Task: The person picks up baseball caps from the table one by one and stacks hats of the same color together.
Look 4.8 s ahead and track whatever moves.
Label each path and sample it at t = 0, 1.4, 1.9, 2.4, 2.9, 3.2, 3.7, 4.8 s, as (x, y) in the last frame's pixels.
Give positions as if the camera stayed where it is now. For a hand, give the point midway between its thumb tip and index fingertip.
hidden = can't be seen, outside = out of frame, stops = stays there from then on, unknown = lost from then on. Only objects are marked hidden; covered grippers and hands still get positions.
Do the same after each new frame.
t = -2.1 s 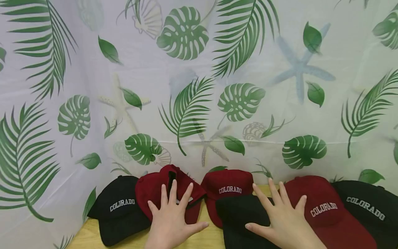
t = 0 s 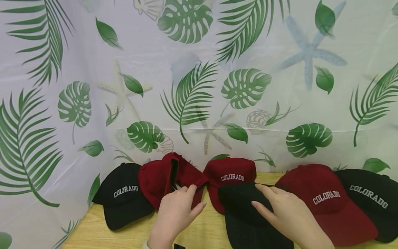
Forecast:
plain black baseball cap: (250, 212) (250, 212) (250, 212) (250, 212) (259, 218) (261, 219) (270, 228) (279, 237)
left hand: (206, 193) (213, 199) (219, 200) (232, 212) (235, 217) (235, 217) (239, 229) (249, 244)
right hand: (256, 191) (274, 202) (282, 206) (287, 206) (285, 214) (285, 218) (294, 233) (305, 237)

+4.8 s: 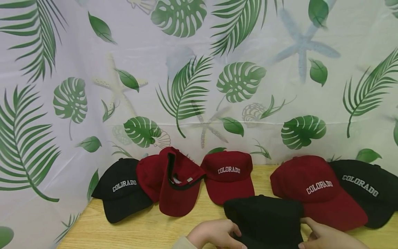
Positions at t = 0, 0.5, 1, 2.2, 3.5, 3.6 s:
left hand: (244, 233) (238, 206) (236, 193) (244, 194) stops
right hand: (298, 225) (297, 209) (291, 196) (296, 189) (291, 187) (293, 185)

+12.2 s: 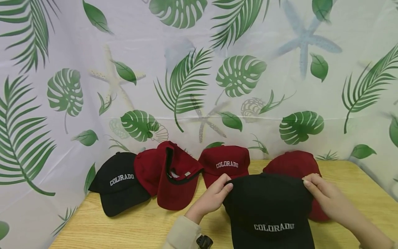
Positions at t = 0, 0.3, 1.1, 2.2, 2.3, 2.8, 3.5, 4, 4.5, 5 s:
left hand: (236, 182) (234, 180) (234, 191) (234, 191) (235, 191) (249, 183) (249, 180) (247, 178) (243, 182) (235, 189)
right hand: (299, 179) (295, 181) (292, 186) (292, 192) (294, 192) unknown

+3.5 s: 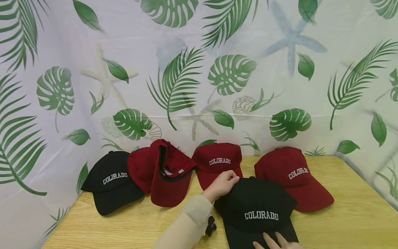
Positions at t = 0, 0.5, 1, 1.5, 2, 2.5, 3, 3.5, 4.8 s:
left hand: (241, 176) (239, 174) (235, 178) (227, 185) (230, 187) (225, 190) (225, 192) (222, 191) (165, 181)
right hand: outside outside (262, 248) (261, 248) (259, 247) (259, 248) (260, 244) (258, 241) (251, 202)

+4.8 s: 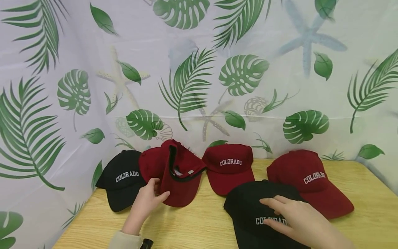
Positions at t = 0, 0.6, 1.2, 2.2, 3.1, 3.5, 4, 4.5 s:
red COLORADO baseball cap: (181, 173) (179, 179) (181, 173) (194, 196) (189, 211) stops
left hand: (175, 181) (169, 176) (181, 177) (199, 205) (199, 238) (198, 236) (170, 192) (175, 181)
right hand: (262, 206) (264, 205) (263, 206) (262, 207) (260, 210) (260, 211) (249, 223) unknown

